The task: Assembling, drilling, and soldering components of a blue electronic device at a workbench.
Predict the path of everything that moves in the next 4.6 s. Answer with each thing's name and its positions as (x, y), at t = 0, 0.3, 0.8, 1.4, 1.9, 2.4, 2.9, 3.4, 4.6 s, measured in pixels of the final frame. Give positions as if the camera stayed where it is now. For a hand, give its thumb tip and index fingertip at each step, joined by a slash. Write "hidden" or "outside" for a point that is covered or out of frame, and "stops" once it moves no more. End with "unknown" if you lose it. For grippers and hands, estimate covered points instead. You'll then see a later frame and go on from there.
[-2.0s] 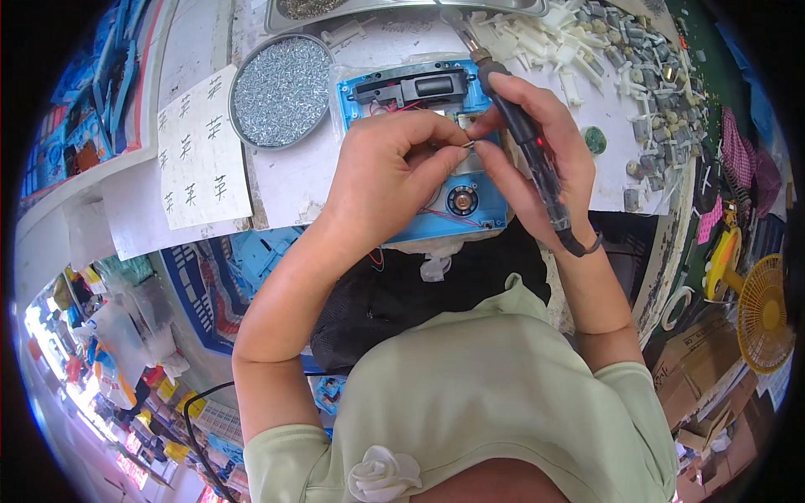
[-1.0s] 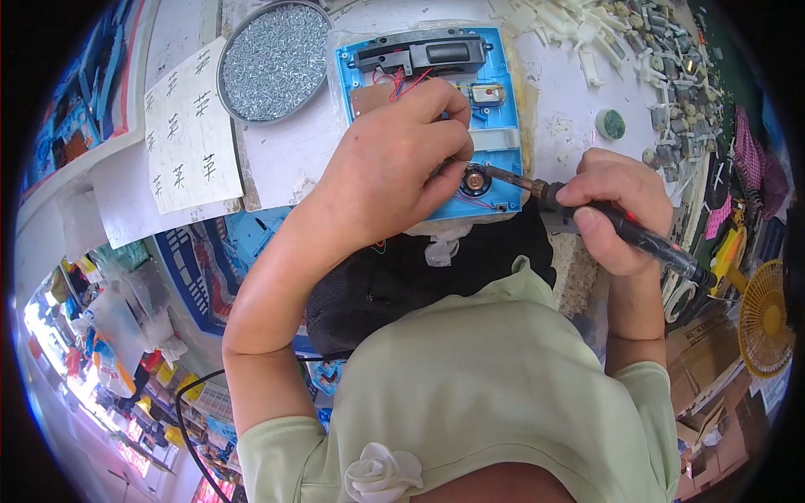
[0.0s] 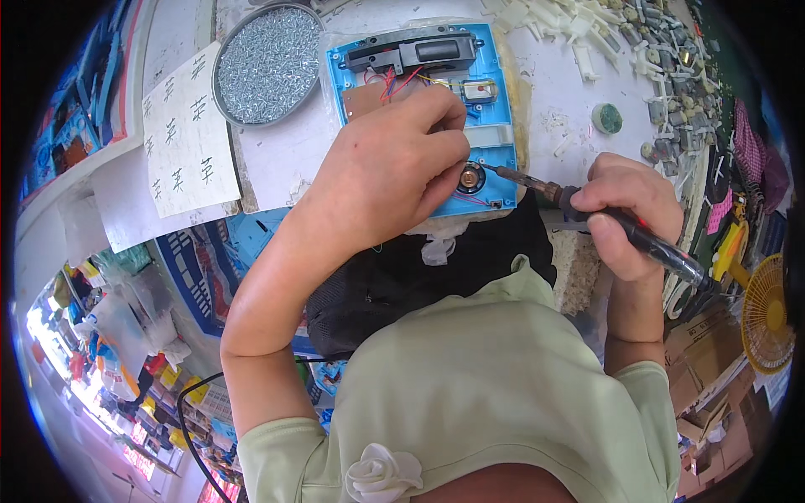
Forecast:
black soldering iron: (604, 216) (596, 210) (606, 218) (769, 300) (761, 216) stops
thin white wire: (472, 162) (473, 165) hidden hidden (443, 153) stops
left hand: (452, 168)/(452, 158) (446, 168)/(454, 157) (445, 167)/(451, 159) (434, 168)/(446, 157) (420, 167)/(439, 140) (455, 141)/(453, 114) (457, 124)/(470, 98) (467, 125)/(476, 97) (419, 125)/(448, 97)
right hand: (588, 220)/(583, 197) (577, 215)/(571, 194) (597, 220)/(594, 192) (766, 290)/(767, 280) (743, 230)/(737, 205) (486, 94)/(517, 89) (500, 89)/(516, 89) (512, 79)/(521, 91) unknown

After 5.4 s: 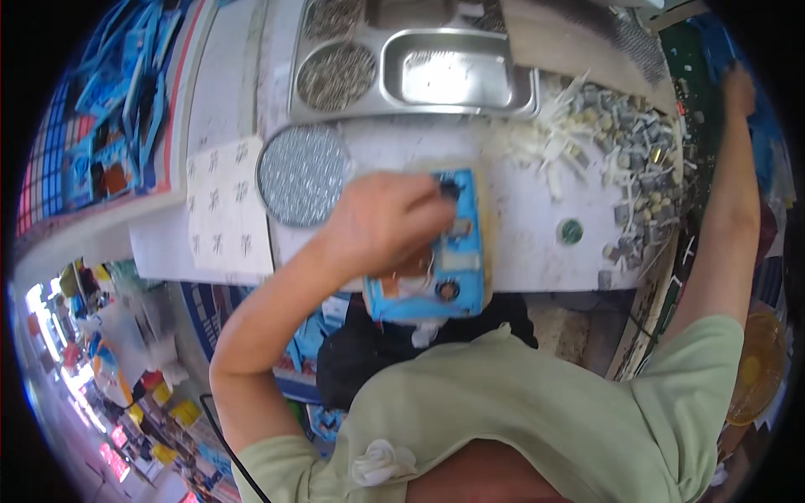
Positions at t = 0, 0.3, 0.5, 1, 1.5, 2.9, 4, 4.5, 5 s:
blue plastic cover: hidden hidden (752, 181) (406, 221) (447, 242) (427, 242) stops
left hand: (430, 231)/(444, 211) (455, 190)/(457, 161) (438, 180)/(435, 137) (301, 229)/(353, 201) (416, 277)/(377, 202) (371, 370)/(369, 356) (316, 184)/(309, 178) (315, 167)/(309, 165) (365, 189)/(365, 181)

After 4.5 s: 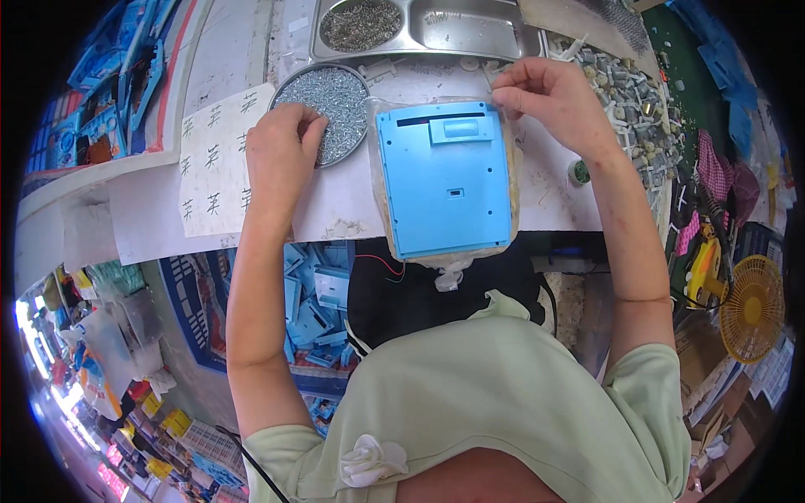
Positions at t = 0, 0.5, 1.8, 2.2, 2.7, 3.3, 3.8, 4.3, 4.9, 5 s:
left hand: (319, 121)/(311, 121) (380, 132)/(379, 125) (410, 346)/(407, 341) (418, 373)/(428, 368) (401, 353)/(399, 350) (402, 367)/(401, 349) (401, 339)/(398, 329) (432, 335)/(432, 298) (445, 343)/(447, 318) (448, 346)/(451, 321)
right hand: (497, 98)/(498, 97) (479, 106)/(487, 105) (553, 344)/(552, 340) (522, 399)/(523, 394) (515, 396)/(516, 402) (542, 360)/(539, 379) (489, 322)/(485, 308) (463, 335)/(455, 318) (478, 333)/(471, 322) (483, 334)/(478, 325)

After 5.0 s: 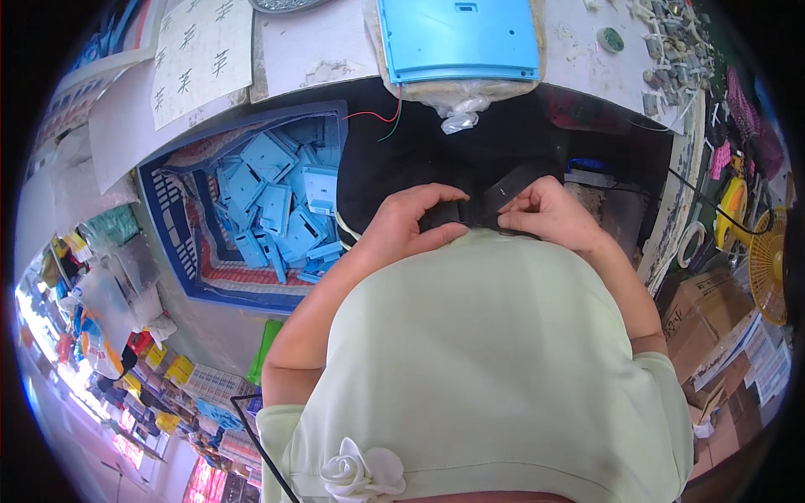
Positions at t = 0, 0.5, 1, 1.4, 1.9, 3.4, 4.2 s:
left hand: (457, 231)/(461, 200) (460, 229)/(466, 194) (461, 224)/(467, 196) (461, 225)/(464, 201) (461, 227)/(462, 205) (476, 214)/(484, 197) (485, 220)/(483, 222)
right hand: (500, 222)/(493, 212) (489, 220)/(476, 208) (478, 223)/(472, 192) (476, 231)/(474, 197) (517, 245)/(523, 219) (517, 239)/(523, 211) (508, 243)/(513, 212)

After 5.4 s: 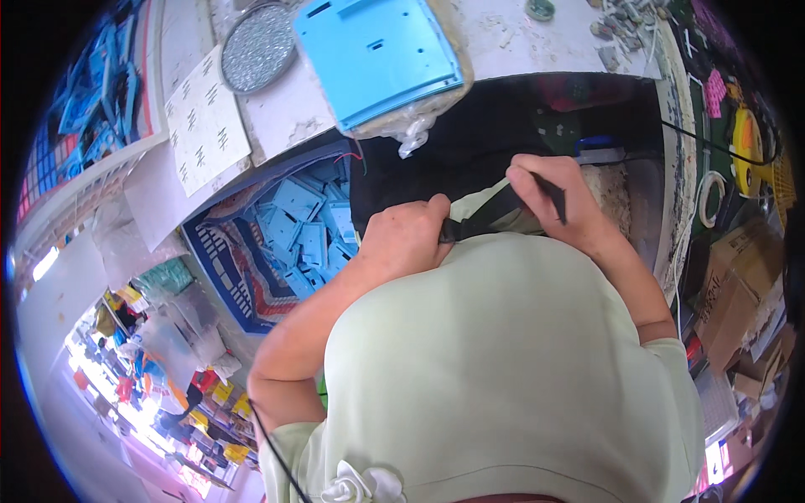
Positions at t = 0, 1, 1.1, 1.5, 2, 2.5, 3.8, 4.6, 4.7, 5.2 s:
left hand: (447, 237)/(436, 220) (476, 235)/(469, 196) (479, 232)/(469, 192) (499, 229)/(493, 210) (490, 227)/(487, 218) (486, 232)/(480, 220) (354, 196)/(353, 171) (254, 76)/(247, 74) (252, 73)/(247, 72) (240, 63)/(235, 72)
right hand: (516, 168)/(527, 184) (475, 227)/(478, 219) (484, 209)/(487, 206) (511, 179)/(510, 178) (521, 160)/(515, 173) (616, 147)/(598, 162) (586, 127)/(586, 97) (263, 25)/(257, 21) (264, 35)/(259, 28) (254, 46)/(259, 39)

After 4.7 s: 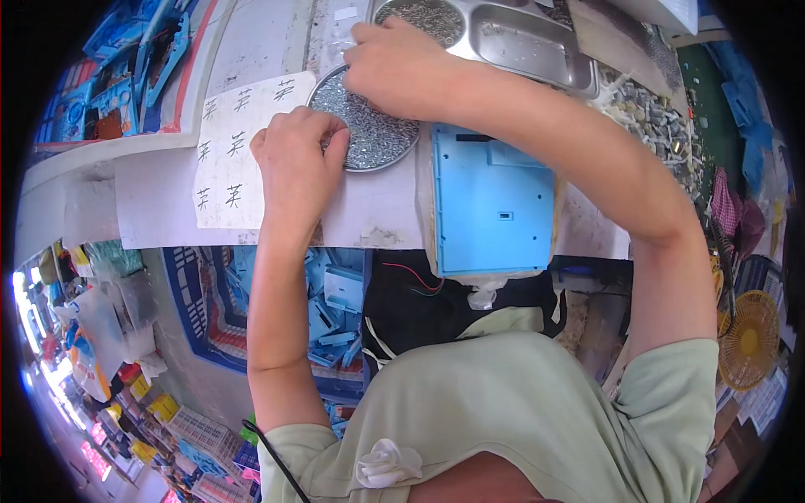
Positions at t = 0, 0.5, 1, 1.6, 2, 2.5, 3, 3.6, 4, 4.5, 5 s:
left hand: (341, 134)/(334, 128) (331, 113)/(320, 119) (477, 213)/(480, 204) (525, 204)/(535, 196) (521, 200)/(526, 193) (524, 206)/(534, 197) (379, 141)/(370, 131) (324, 115)/(311, 122) (324, 100)/(316, 100) (427, 180)/(413, 182) (473, 231)/(468, 225)
right hand: (370, 94)/(368, 81) (353, 100)/(359, 91) (589, 129)/(582, 115) (555, 140)/(550, 130) (530, 142)/(528, 132) (537, 143)/(533, 126) (454, 84)/(452, 79) (434, 53)/(437, 41) (543, 239)/(550, 230) (618, 193)/(623, 165) unknown

